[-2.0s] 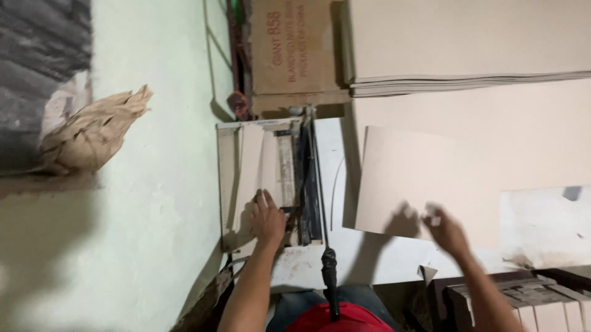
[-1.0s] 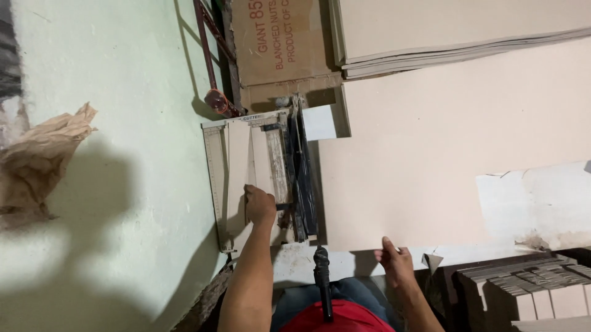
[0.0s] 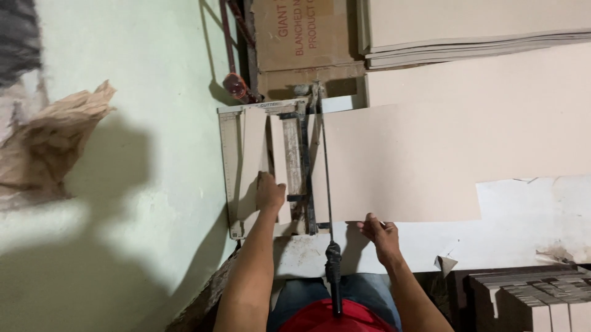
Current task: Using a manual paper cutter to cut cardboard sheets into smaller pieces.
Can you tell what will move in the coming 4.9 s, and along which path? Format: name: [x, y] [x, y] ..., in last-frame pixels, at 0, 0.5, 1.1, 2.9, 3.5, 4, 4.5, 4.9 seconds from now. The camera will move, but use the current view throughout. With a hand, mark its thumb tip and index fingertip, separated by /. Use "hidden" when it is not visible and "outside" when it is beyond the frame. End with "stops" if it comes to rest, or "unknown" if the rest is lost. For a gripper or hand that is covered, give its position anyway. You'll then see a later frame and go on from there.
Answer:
beige cardboard sheet: [392, 163] [391, 164] [391, 165] [402, 164] [403, 186] [392, 158] stops
narrow cardboard strip: hidden hidden hidden [313, 172] [256, 174] hidden hidden hidden
left hand: [283, 184]/[267, 176] [246, 182]/[234, 173] [291, 192]/[280, 160] [318, 222]/[318, 221] [250, 207]/[253, 208] [325, 203]/[316, 162] [316, 204]/[313, 164] [317, 203]/[313, 162]
right hand: [369, 213]/[367, 222] [368, 213]/[364, 220] [368, 214]/[364, 219] [364, 240]/[365, 230] [387, 228]/[388, 239] [370, 207]/[361, 218] [322, 267]/[337, 235] [329, 260]/[339, 234]

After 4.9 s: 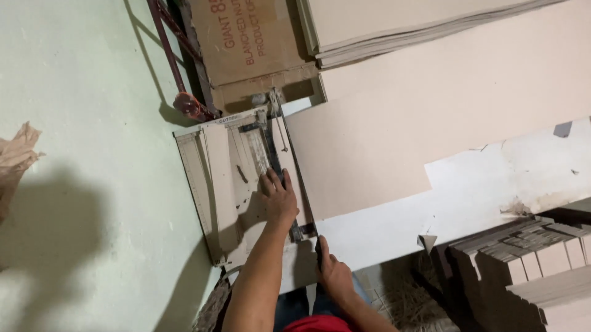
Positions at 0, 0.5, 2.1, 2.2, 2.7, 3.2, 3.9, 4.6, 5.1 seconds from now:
beige cardboard sheet: [358, 153] [358, 153] [342, 163] [342, 163] [342, 163] [342, 163] [353, 183] [340, 164] [340, 164]
paper cutter blade arm with black handle: [313, 217] [312, 232] [312, 232] [312, 232] [308, 216] [314, 233] [314, 233] [314, 233] [311, 221]
narrow cardboard strip: hidden hidden hidden hidden [288, 170] [276, 185] hidden hidden hidden
left hand: [295, 210]/[284, 170] [299, 209]/[302, 211] [293, 215]/[283, 174] [288, 214]/[282, 175] [292, 213]/[283, 174] [285, 240]/[284, 240] [225, 189]/[201, 166] [287, 207]/[281, 173] [291, 211]/[284, 172]
right hand: [318, 265]/[323, 236] [332, 232]/[328, 217] [343, 217]/[338, 225] [333, 226]/[336, 229] [320, 270]/[320, 239] [345, 246]/[337, 246] [368, 225]/[367, 235] [328, 230]/[331, 238] [319, 271]/[322, 240]

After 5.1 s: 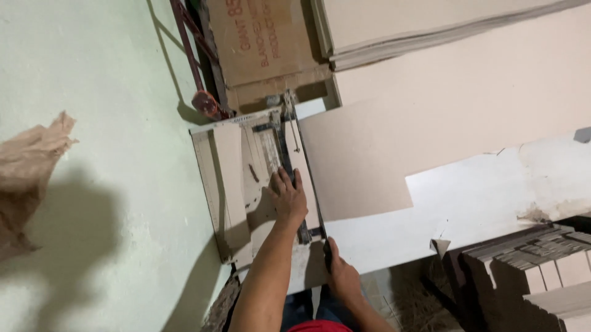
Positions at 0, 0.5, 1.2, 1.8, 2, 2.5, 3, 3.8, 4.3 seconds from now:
beige cardboard sheet: [356, 161] [356, 161] [338, 166] [343, 164] [343, 164] [343, 164] [343, 164] [333, 171] [328, 166]
paper cutter blade arm with black handle: [321, 219] [323, 233] [323, 233] [323, 233] [322, 229] [321, 222] [324, 230] stops
narrow cardboard strip: [303, 172] [281, 179] hidden hidden hidden hidden hidden hidden hidden
narrow cardboard strip: hidden hidden hidden hidden hidden [303, 175] [291, 179] hidden hidden
left hand: [301, 208]/[295, 169] [285, 235]/[287, 237] [242, 193]/[222, 167] [301, 207]/[292, 179] [297, 204]/[293, 168] [303, 207]/[294, 169] [300, 234]/[298, 237] [250, 189]/[227, 166] [301, 214]/[294, 174]
right hand: [328, 269]/[331, 238] [360, 229]/[363, 228] [353, 213]/[347, 222] [332, 235]/[337, 225] [316, 276]/[330, 239] [329, 262]/[330, 235] [355, 233]/[352, 240] [359, 217]/[354, 222] [338, 232]/[339, 229]

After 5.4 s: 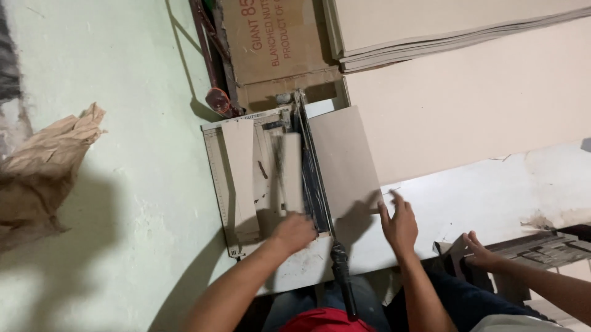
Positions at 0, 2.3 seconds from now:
left hand: [305, 228]/[300, 237] [317, 220]/[313, 229]
right hand: [379, 203]/[389, 194] [356, 213]/[356, 212]

